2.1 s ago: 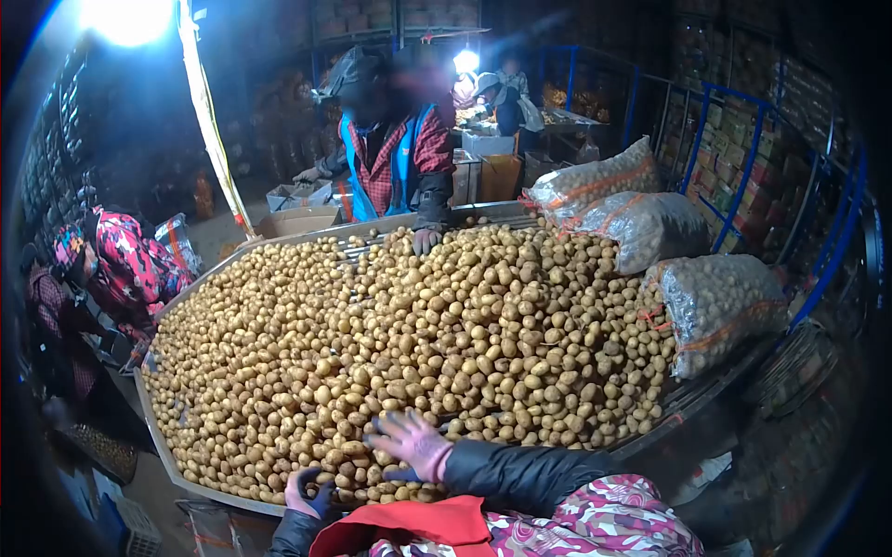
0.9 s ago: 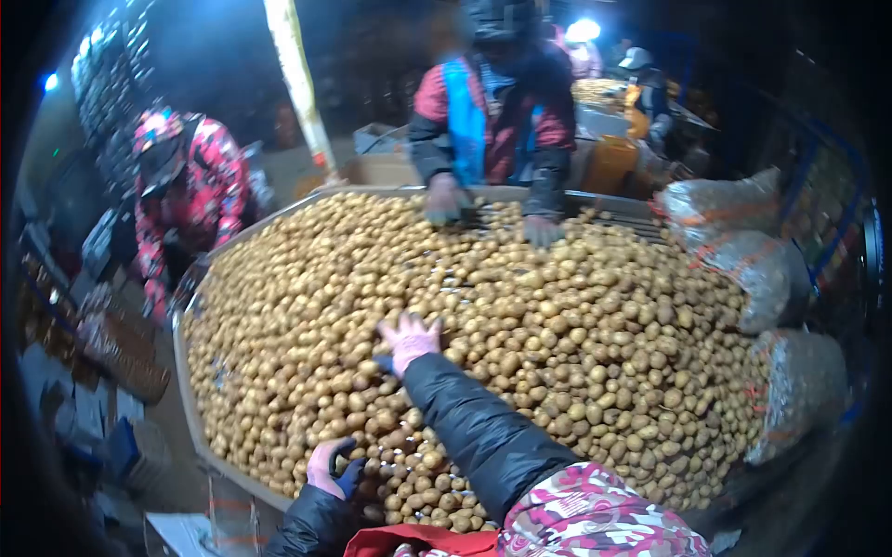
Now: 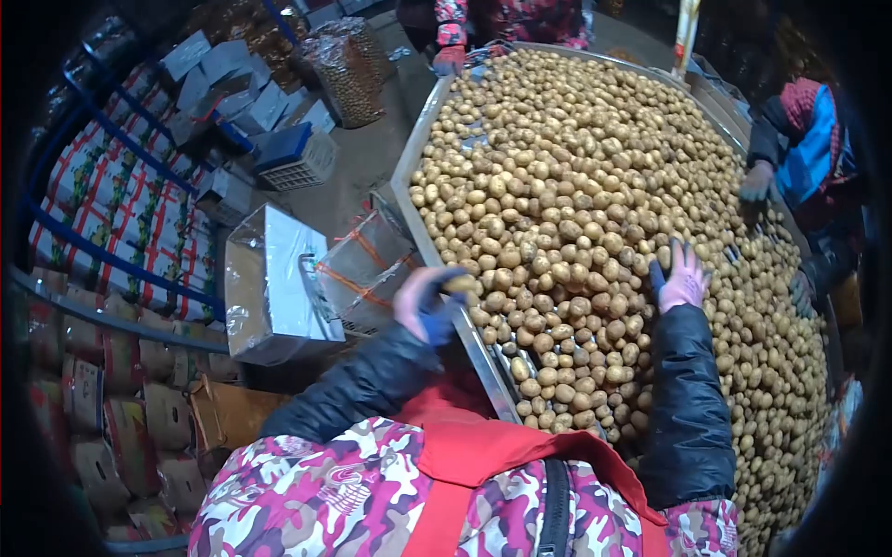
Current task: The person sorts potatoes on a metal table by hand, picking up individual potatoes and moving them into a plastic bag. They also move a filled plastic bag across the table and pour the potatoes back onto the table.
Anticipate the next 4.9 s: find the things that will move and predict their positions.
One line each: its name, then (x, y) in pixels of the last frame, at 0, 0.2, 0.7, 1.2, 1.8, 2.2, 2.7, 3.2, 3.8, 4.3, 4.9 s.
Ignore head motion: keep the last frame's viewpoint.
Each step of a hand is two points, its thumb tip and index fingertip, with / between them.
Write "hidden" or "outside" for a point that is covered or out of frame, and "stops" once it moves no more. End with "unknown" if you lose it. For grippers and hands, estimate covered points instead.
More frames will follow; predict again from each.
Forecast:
small yellow potato: (457, 284) (369, 240) hidden hidden hidden hidden hidden hidden hidden hidden hidden
small yellow potato: hidden hidden hidden hidden hidden hidden hidden hidden hidden (715, 230) (700, 215)
left hand: (462, 296)/(456, 267) (382, 256)/(357, 225) (460, 249)/(437, 222) (451, 245)/(436, 220) stops
right hand: (653, 265)/(676, 240) (650, 281)/(678, 253) (636, 475)/(686, 451) (646, 513)/(699, 516) (666, 393)/(722, 348) (666, 239)/(703, 205) (674, 208)/(690, 185) (753, 279)/(757, 281) (729, 234)/(735, 212) (718, 225)/(710, 206) (690, 217)/(697, 206)

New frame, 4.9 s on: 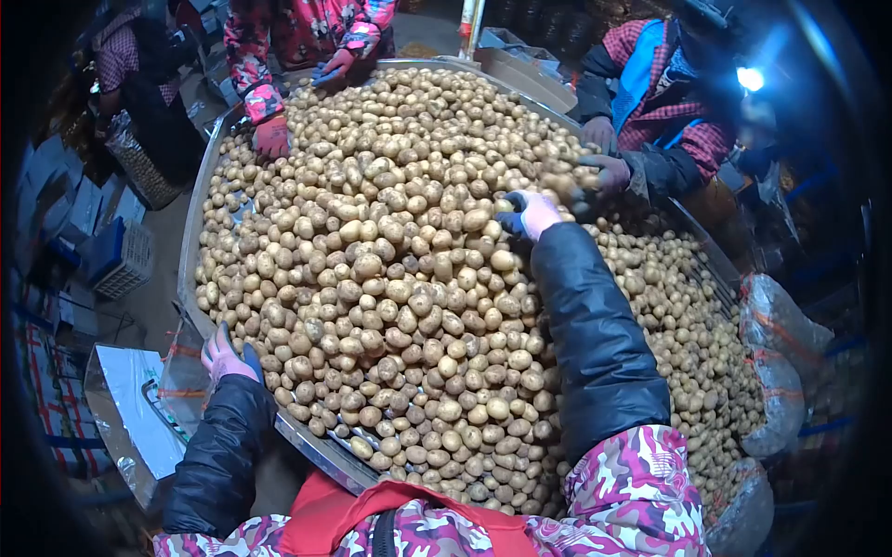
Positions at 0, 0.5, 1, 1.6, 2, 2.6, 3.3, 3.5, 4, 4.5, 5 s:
small yellow potato: (505, 207) (580, 266) (522, 374) (333, 441) hidden hidden hidden hidden hidden hidden hidden
small yellow potato: hidden hidden hidden hidden hidden hidden hidden hidden hidden (486, 335) (196, 364)
left hand: (246, 350)/(222, 324) (247, 346)/(223, 323) (345, 392)/(325, 355) (331, 449)/(347, 425) (186, 348)/(182, 332) (295, 361)/(272, 331) (292, 357)/(273, 328) (294, 360)/(273, 331) (440, 375)/(456, 340) (474, 362)/(507, 334) (202, 374)/(186, 353)
right hand: (492, 216)/(500, 198) (587, 270)/(571, 257) (522, 394)/(512, 346) (352, 490)/(354, 448) (429, 477)/(428, 449) (609, 523)/(643, 514) (644, 470)/(685, 469) (651, 415)/(683, 414) (645, 349)/(670, 349) (647, 342)/(665, 340) (595, 267)/(623, 263)

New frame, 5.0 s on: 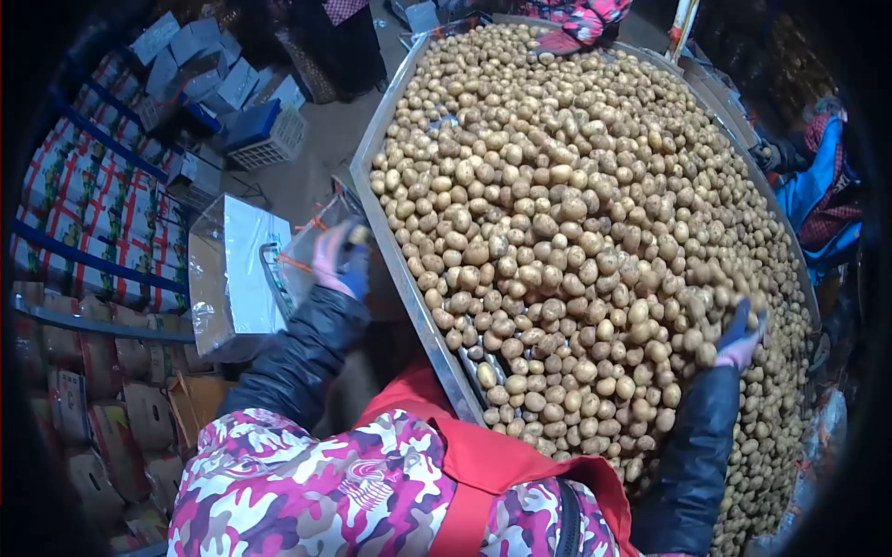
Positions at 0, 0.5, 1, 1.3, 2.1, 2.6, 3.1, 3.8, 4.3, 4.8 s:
left hand: (359, 247)/(353, 221) (496, 281)/(502, 245) (469, 291)/(489, 251) (465, 289)/(473, 254) (471, 298)/(479, 259) (470, 298)/(478, 258) (465, 286)/(477, 255) (461, 284)/(474, 250) (472, 300)/(479, 258) (499, 184)/(502, 161)
right hand: (743, 299)/(761, 308) (606, 278)/(620, 258) (612, 526)/(660, 518) (580, 522)/(642, 506) (692, 271)/(724, 243) (665, 240)/(679, 219) (661, 506)/(693, 500) (702, 534)/(694, 538) (743, 351)/(764, 364) (615, 332)/(658, 307)

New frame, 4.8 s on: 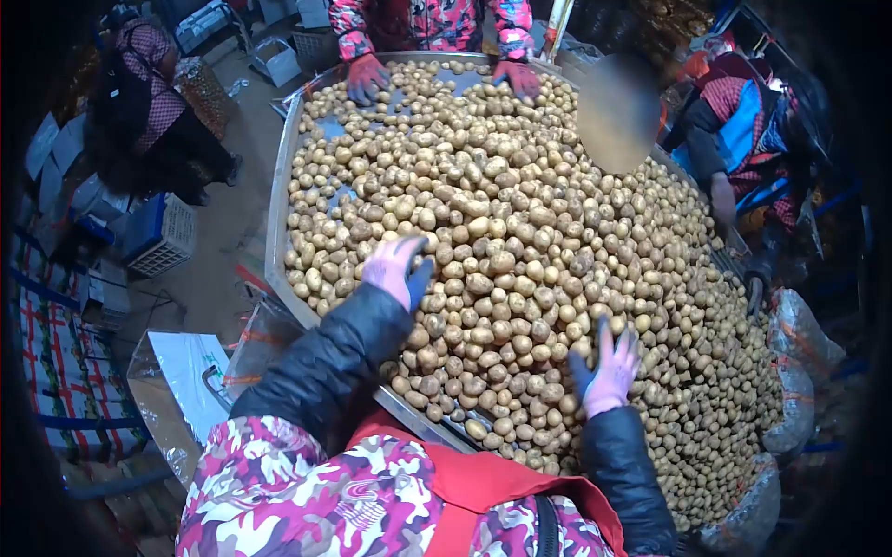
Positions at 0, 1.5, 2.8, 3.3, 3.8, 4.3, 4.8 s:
left hand: (428, 264)/(424, 238) (409, 231)/(416, 215) (328, 270)/(327, 247) (525, 272)/(546, 255) (547, 180)/(549, 157) (431, 109)/(441, 96) (436, 104)/(443, 94)
right hand: (573, 354)/(603, 320) (573, 363)/(607, 345) (576, 362)/(608, 339) stops

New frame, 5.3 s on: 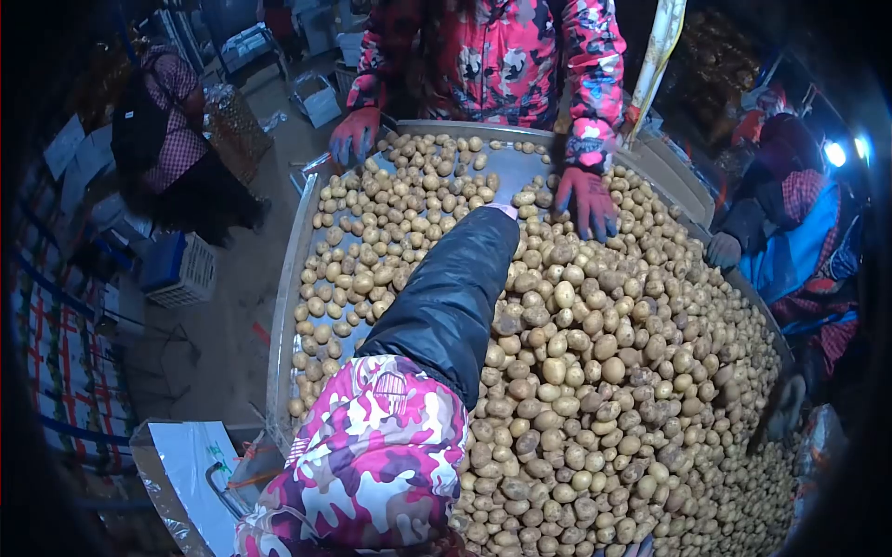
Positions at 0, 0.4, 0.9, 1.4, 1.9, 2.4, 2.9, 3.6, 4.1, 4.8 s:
left hand: (489, 230)/(496, 214) (490, 252)/(507, 234) (239, 396)/(251, 376) (290, 467)/(294, 443) (540, 448)/(549, 398) (541, 374)/(547, 329) (435, 325)/(434, 291) (405, 495)/(422, 470) (435, 363)/(449, 325) (612, 309)/(646, 289)

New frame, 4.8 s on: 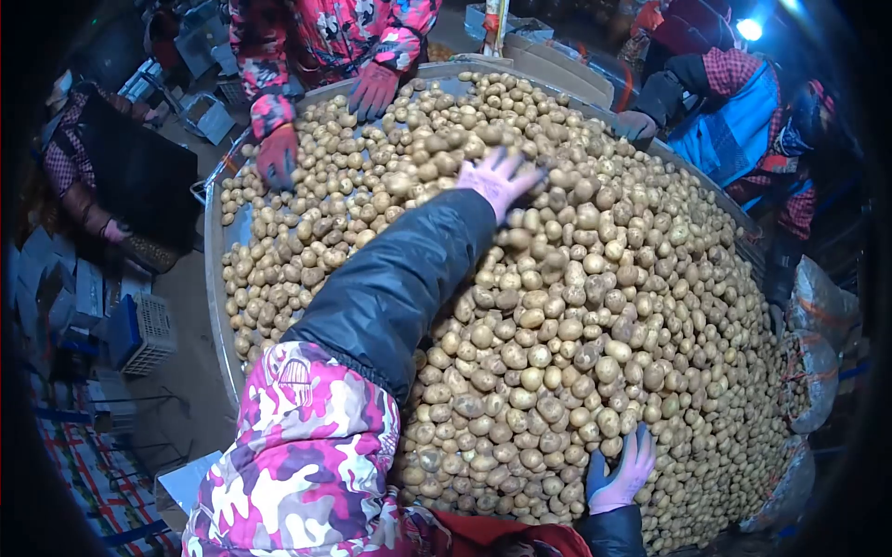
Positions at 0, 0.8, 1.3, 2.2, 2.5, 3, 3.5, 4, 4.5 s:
left hand: (509, 202)/(537, 171) (377, 264)/(371, 234) (454, 482)/(469, 452) (431, 258)/(428, 229) (383, 245)/(379, 205) (329, 372)/(323, 330) (369, 477)/(393, 443) (401, 367)/(406, 326) (420, 307)/(427, 287)

